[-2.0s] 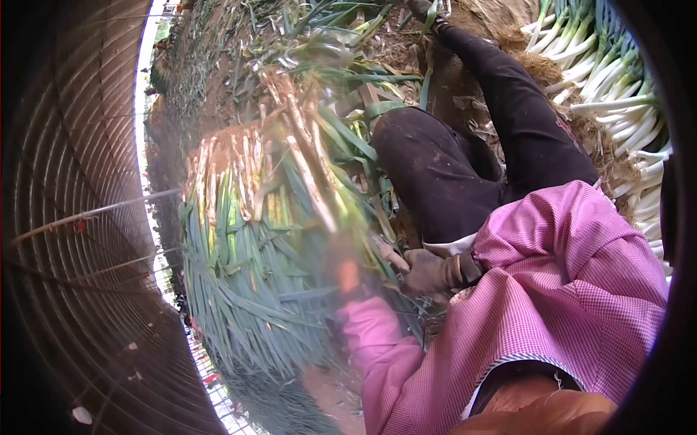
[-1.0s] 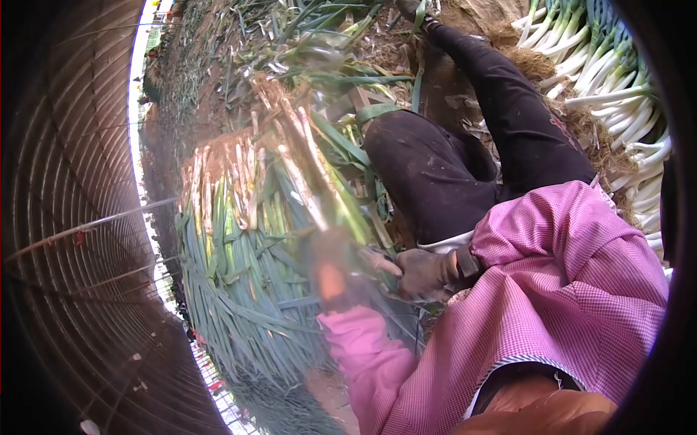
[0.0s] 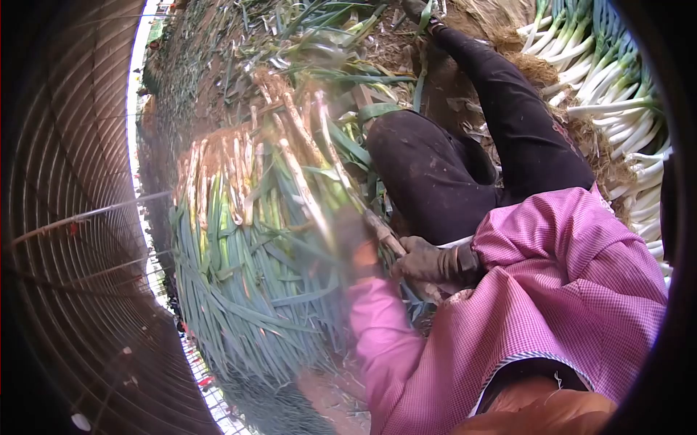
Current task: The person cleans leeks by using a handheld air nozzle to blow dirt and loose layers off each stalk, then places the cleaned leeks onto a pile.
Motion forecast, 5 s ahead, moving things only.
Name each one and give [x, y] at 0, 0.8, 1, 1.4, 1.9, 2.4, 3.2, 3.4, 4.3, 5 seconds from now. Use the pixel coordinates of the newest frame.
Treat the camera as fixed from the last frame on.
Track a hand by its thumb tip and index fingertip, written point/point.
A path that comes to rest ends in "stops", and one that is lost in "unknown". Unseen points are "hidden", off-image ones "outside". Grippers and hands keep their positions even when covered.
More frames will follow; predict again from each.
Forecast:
handheld air nozzle: [388, 239] [388, 240] [389, 244] [397, 262] [392, 244] [395, 243] [390, 264] [390, 269] [391, 250] [390, 250]
slender leek: [340, 174] [372, 233] [373, 243] [378, 245] [385, 241] [384, 227] [362, 180] stops
thick leek: [323, 174] [323, 174] [323, 174] [323, 174] [323, 174] [323, 174] [328, 192] [326, 191] [328, 182] [326, 198]
left hand: [360, 202]/[351, 202] [410, 286]/[408, 283] [406, 292]/[407, 289] [411, 292]/[415, 292] [411, 294]/[409, 292] [426, 298]/[422, 293] [352, 247]/[348, 249] [345, 242]/[341, 245] [344, 220]/[334, 221] [362, 238]/[368, 236]
right hand: [395, 273]/[396, 261] [389, 271]/[392, 258] [391, 277]/[392, 269] [404, 291]/[401, 279] [395, 277]/[398, 265] [395, 273]/[400, 255] [419, 296]/[411, 291] [406, 296]/[404, 290] [404, 282]/[401, 274] [402, 284]/[396, 271]

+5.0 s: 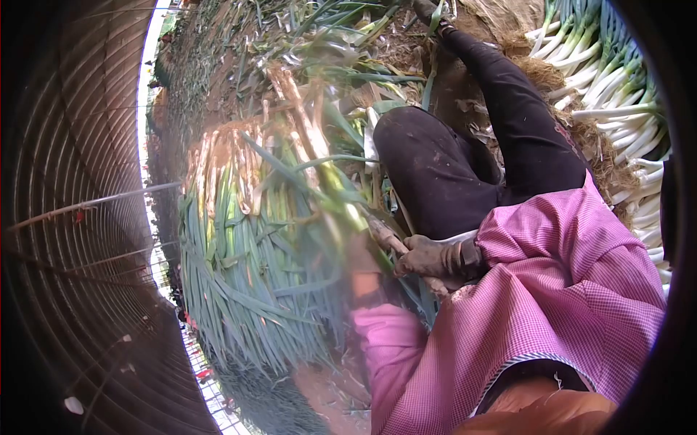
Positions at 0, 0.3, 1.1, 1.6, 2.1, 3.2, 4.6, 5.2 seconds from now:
handheld air nozzle: [392, 241] [384, 219] [388, 239] [373, 232] [340, 171] [385, 230] [384, 237] [366, 212]
thick leek: [332, 187] [337, 192] [335, 192] [336, 200] [373, 224] [343, 221] [351, 222] [366, 251]
left hand: [366, 229]/[372, 229] [361, 231]/[373, 231] [394, 251]/[384, 246] [408, 269]/[399, 265] [428, 299]/[421, 295] [405, 294]/[398, 284] [408, 287]/[387, 282] [402, 302]/[411, 304]
right hand: [402, 275]/[397, 264] [383, 254]/[386, 243] [391, 268]/[393, 259] [383, 265]/[380, 255] [347, 204]/[325, 186] [387, 260]/[389, 261] [394, 270]/[388, 268] [367, 240]/[375, 235]

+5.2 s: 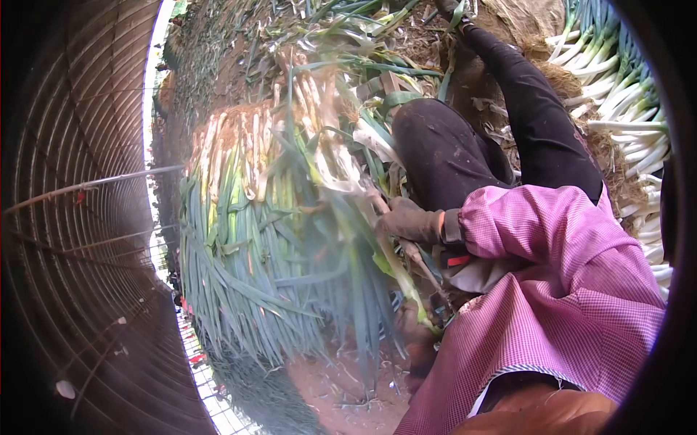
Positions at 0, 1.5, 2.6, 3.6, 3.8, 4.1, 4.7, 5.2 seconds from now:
handheld air nozzle: [380, 204] [410, 223] [387, 239] [394, 234] [388, 219] [372, 196] [377, 192] [376, 190]
thick leek: [383, 245] [354, 185] [350, 173] [355, 176] [362, 195] [372, 217] [374, 221] [369, 213]
left hand: [411, 300]/[420, 302] [401, 207]/[385, 198] [372, 221]/[365, 216] [400, 233]/[397, 235] [415, 269]/[408, 268] [419, 266]/[408, 263] [420, 268]/[404, 260] [411, 263]/[392, 253]
right hand: [380, 234]/[387, 229] [430, 268]/[424, 265] [387, 267]/[383, 256] [391, 265]/[395, 257] [384, 248]/[387, 238] [370, 224]/[366, 222] [370, 216]/[367, 215] [373, 216]/[374, 207]

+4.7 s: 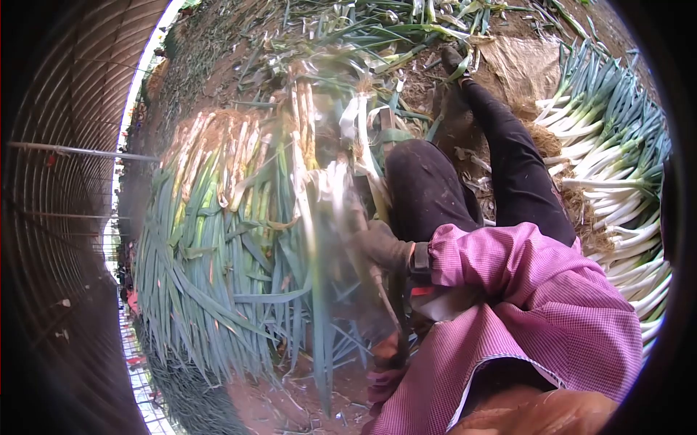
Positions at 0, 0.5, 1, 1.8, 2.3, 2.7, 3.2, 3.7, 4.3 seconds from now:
handheld air nozzle: [359, 221] [359, 219] [365, 246] [374, 241] [391, 244] [383, 240] [379, 243] [351, 257] [357, 293]
thick leek: [348, 250] [343, 241] [337, 225] [322, 214] [357, 195] [330, 188] [330, 189] [349, 186] [349, 186]
long white-stemmed leek: [303, 201] [303, 201] [303, 201] [303, 201] [303, 201] [303, 201] [303, 201] [288, 211] [298, 218]
loose outer leek layer: hidden hidden hidden hidden [293, 191] [309, 26] [391, 74] stops
left hand: [392, 300]/[376, 291] [383, 295]/[364, 283] [380, 301]/[371, 285] [350, 288]/[341, 273] [301, 242]/[294, 228] [292, 92]/[278, 79] [377, 242]/[366, 239] [342, 249]/[329, 245] [321, 277]/[305, 277]
right hand: [350, 243]/[345, 243] [353, 244]/[354, 236] [355, 262]/[358, 261] [368, 265]/[367, 256] [382, 275]/[388, 274] [380, 274]/[378, 272] [379, 277]/[377, 274] [352, 290]/[348, 283] [358, 319]/[365, 313]

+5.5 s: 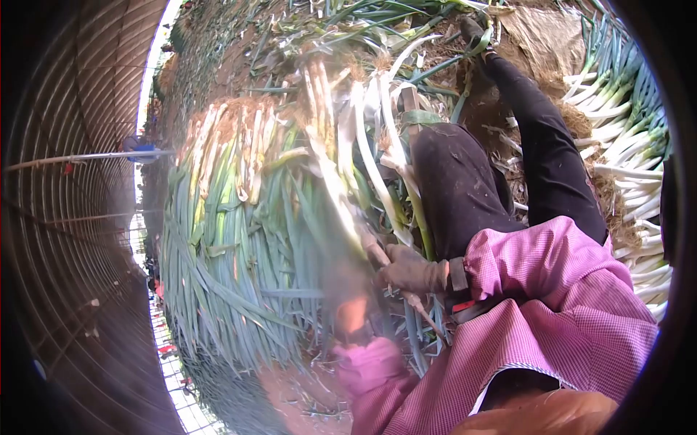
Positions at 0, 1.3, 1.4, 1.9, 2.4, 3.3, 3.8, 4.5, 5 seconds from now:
handheld air nozzle: [376, 250] [372, 229] [373, 227] [369, 233] [369, 231] [404, 226] [355, 201] [370, 225] [369, 221]
long white-stemmed leek: [339, 201] [341, 210] [344, 214] [365, 242] [366, 247] [359, 165] [367, 177] stops
left hand: [362, 266]/[354, 271] [379, 284]/[362, 276] [376, 290]/[362, 284] [409, 302]/[389, 297] [406, 318]/[388, 314] [407, 242]/[399, 233] [334, 206]/[321, 204] [355, 216]/[343, 216] [336, 196]/[331, 200]
right hand: [374, 282]/[381, 268] [373, 259]/[379, 251] [374, 257]/[381, 248] [378, 264]/[382, 251] [376, 261]/[382, 256] [401, 272]/[398, 250] [364, 249]/[349, 234] [369, 258]/[372, 255] [367, 250]/[374, 249]

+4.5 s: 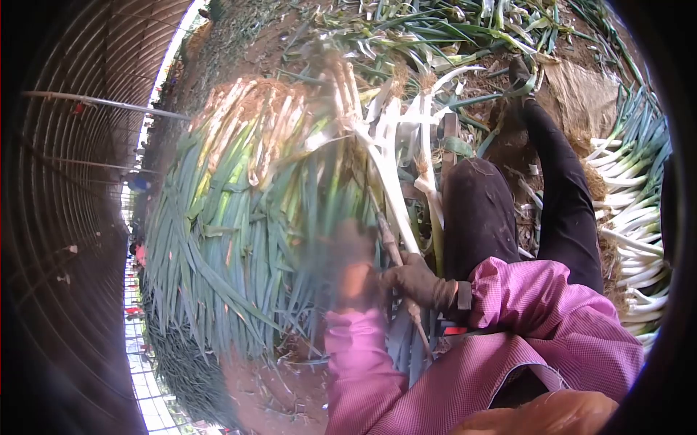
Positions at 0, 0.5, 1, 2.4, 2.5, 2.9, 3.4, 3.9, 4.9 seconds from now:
handheld air nozzle: [390, 244] [389, 239] [385, 252] [388, 260] [388, 263] [388, 249] [386, 242] [377, 253] [387, 288]
leek with dirty brown skin: hidden [339, 164] [323, 176] [340, 190] [339, 194] [350, 201] [361, 235] [349, 226] [348, 252]
left hand: [372, 229]/[358, 227] [356, 204]/[350, 207] [304, 170]/[296, 167] [360, 242]/[349, 230] [361, 241]/[350, 229] [390, 275]/[379, 259] [405, 318]/[394, 294] [392, 302]/[387, 288] [373, 285]/[382, 280]
right hand: [382, 277]/[384, 274] [383, 268]/[387, 268] [382, 283]/[381, 262] [388, 292]/[391, 281] [389, 295]/[393, 284] [385, 280]/[388, 271] [380, 273]/[383, 272] [377, 286]/[379, 279] [393, 318]/[391, 306]

